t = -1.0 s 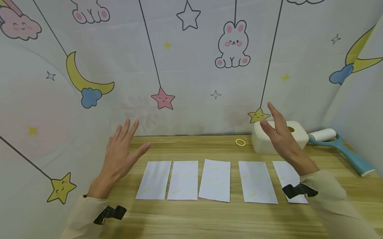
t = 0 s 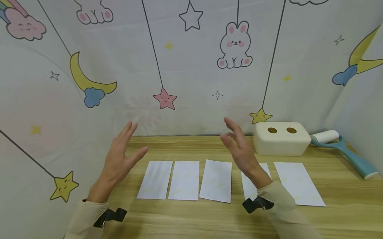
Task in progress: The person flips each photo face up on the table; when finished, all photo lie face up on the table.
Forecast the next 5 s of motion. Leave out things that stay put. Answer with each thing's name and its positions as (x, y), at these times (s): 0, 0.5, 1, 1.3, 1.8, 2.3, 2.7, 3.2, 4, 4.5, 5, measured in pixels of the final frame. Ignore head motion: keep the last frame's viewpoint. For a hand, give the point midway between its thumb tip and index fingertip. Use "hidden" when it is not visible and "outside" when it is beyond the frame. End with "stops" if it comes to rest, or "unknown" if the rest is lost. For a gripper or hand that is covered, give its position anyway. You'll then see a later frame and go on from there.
left hand: (140, 136) (138, 144) (140, 153) (142, 157) (148, 166) (157, 182) (159, 184) stops
right hand: (220, 127) (198, 136) (180, 145) (176, 150) (172, 159) (171, 163) (171, 163) (171, 166) (170, 172) stops

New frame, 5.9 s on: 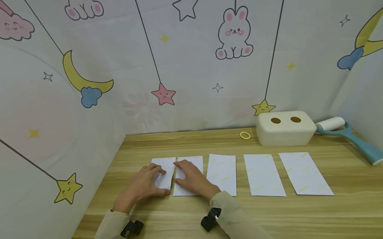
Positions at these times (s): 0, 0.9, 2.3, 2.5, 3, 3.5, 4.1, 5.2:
autumn forest photo: (160, 176) (159, 176) (158, 176) (159, 173) (154, 168) (154, 165) (152, 170) (153, 176)
left hand: (165, 181) (162, 177) (160, 169) (157, 166) (147, 160) (141, 157) (140, 162) (141, 172)
right hand: (172, 170) (169, 169) (161, 172) (160, 172) (161, 171) (163, 164) (162, 166) (160, 175)

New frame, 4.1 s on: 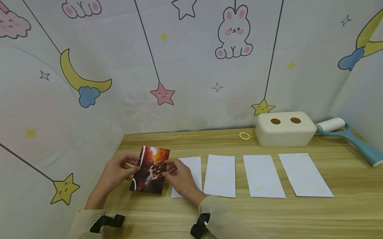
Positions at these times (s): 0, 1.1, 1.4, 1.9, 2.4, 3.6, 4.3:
autumn forest photo: (150, 171) (151, 176) stops
left hand: (138, 163) (140, 172) (140, 173) (139, 175) (140, 175) (182, 183) (184, 184)
right hand: (161, 167) (159, 175) (158, 175) (157, 177) (156, 178) (193, 161) (197, 160)

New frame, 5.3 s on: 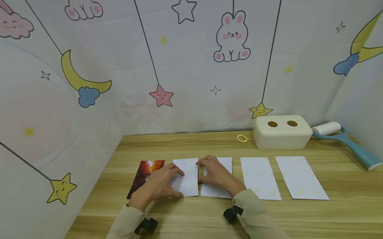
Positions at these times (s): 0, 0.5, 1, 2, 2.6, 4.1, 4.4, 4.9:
family portrait photo: (185, 177) (184, 177) (182, 177) (179, 176) (177, 167) (179, 170) (180, 172) (181, 173)
left hand: (180, 184) (178, 186) (180, 173) (180, 167) (171, 159) (167, 166) (168, 169) (169, 171)
right hand: (194, 171) (194, 170) (188, 169) (181, 171) (180, 170) (187, 166) (186, 169) (186, 172)

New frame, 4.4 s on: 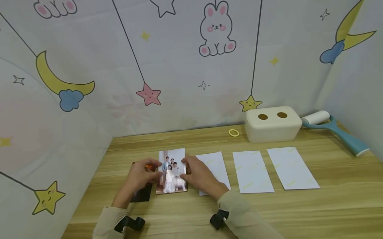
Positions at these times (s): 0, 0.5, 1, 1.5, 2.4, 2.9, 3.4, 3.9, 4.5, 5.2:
left hand: (159, 169) (160, 171) (161, 174) (161, 175) (180, 170) (205, 174) (214, 183) (216, 184) (214, 183) (212, 178)
right hand: (178, 168) (178, 171) (178, 174) (178, 176) (195, 158) (214, 154) (220, 155) (220, 157) (221, 159) (222, 163)

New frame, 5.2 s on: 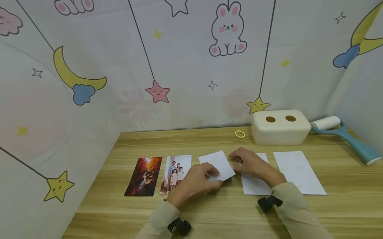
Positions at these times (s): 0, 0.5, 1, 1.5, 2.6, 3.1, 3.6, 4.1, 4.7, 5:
pink sunset silhouette photo: (218, 170) (218, 172) (214, 172) (212, 172) (211, 158) (212, 160) (211, 163) (212, 168) (212, 170) (212, 172)
left hand: (216, 178) (214, 174) (212, 165) (210, 164) (199, 154) (198, 156) (197, 156) (199, 163) (199, 167) (199, 168)
right hand: (227, 163) (223, 163) (217, 165) (211, 167) (215, 153) (217, 153) (217, 157) (216, 163) (216, 166) (216, 168)

